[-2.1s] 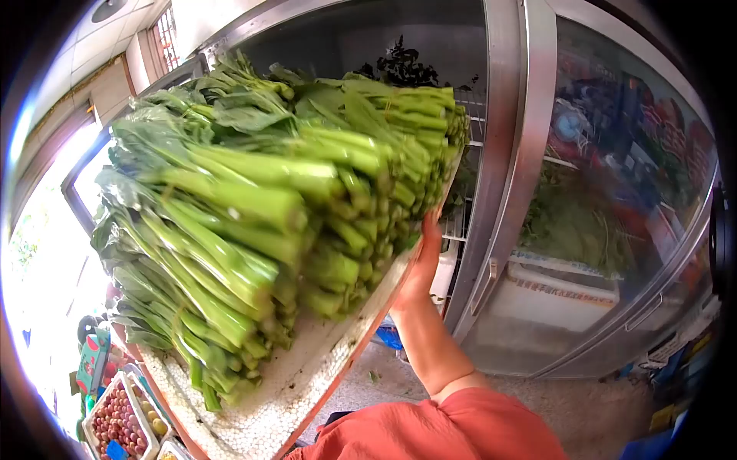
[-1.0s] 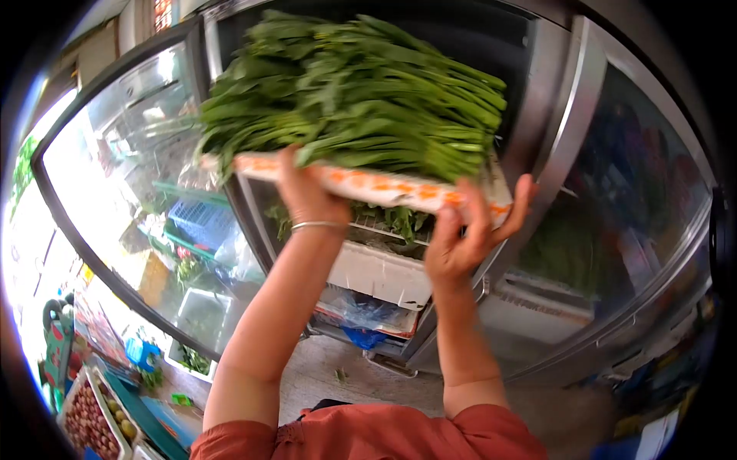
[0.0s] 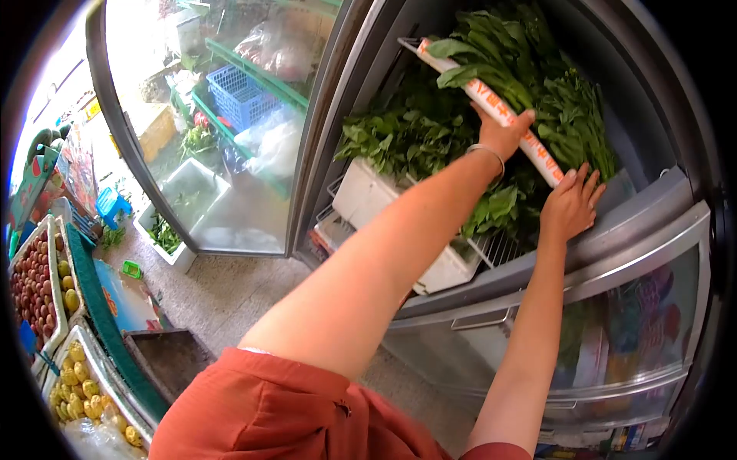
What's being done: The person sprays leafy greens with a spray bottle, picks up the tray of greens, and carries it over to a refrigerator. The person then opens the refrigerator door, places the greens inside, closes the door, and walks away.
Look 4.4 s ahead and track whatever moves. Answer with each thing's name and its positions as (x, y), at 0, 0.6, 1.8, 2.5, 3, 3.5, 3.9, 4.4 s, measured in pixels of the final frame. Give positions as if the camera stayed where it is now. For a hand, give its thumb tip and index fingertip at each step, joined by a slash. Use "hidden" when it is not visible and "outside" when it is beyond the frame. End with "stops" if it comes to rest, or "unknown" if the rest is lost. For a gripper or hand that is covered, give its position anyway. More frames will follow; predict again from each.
foam tray of leafy greens: (518, 101) (546, 152) hidden (564, 199) (514, 125) stops
metal-framed glass refrigerator door: (213, 124) (201, 149) (196, 169) (166, 249) (353, 286) (427, 152) (404, 160) (415, 152)
left hand: (527, 117)/(477, 106) (133, 157)/(130, 151) (94, 137)/(87, 139) (136, 340)/(104, 325) (419, 386)/(407, 373) (498, 312)/(489, 272) (493, 308)/(481, 267) (316, 408)/(308, 396)
right hand: (573, 173)/(588, 165) (571, 179)/(581, 179) (557, 183)/(581, 170) (536, 229)/(554, 218) outside outside outside outside

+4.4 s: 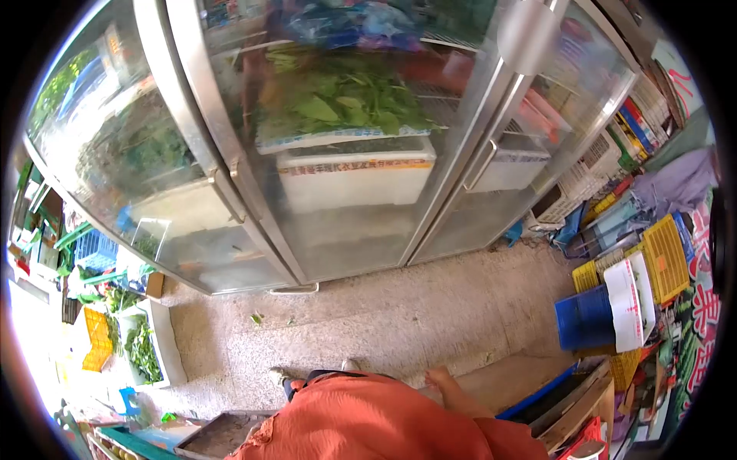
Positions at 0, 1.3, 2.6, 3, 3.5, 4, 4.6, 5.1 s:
left hand: (274, 383)/(262, 378) (238, 428)/(240, 429) (142, 420)/(146, 422) (122, 409)/(128, 411) (78, 415)/(80, 416) unknown
right hand: (426, 370)/(425, 372) (286, 323)/(291, 322) (133, 326)/(137, 327) (111, 361)/(115, 362) (101, 352)/(103, 351) (87, 371)/(87, 369) (86, 419)/(89, 418) (110, 457)/(111, 455)

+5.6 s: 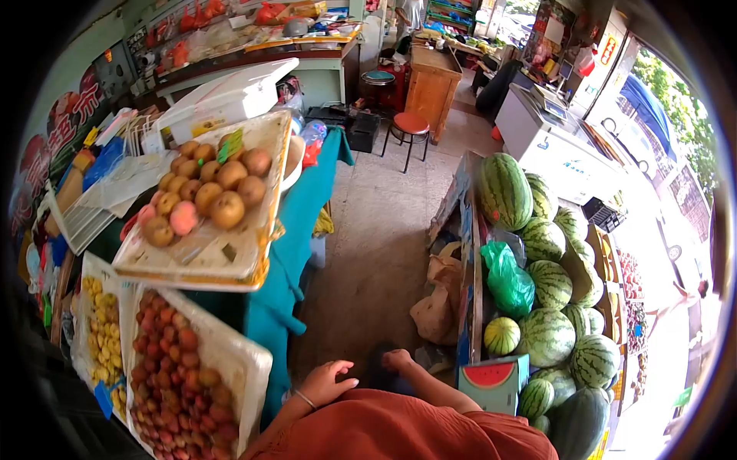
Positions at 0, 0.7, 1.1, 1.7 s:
left hand: (356, 381)/(351, 365) (334, 256)/(331, 260) (359, 168)/(358, 168) (410, 111)/(408, 113)
right hand: (385, 355)/(382, 357) (430, 208)/(428, 211) (430, 152)/(428, 156) (467, 135)/(466, 140)

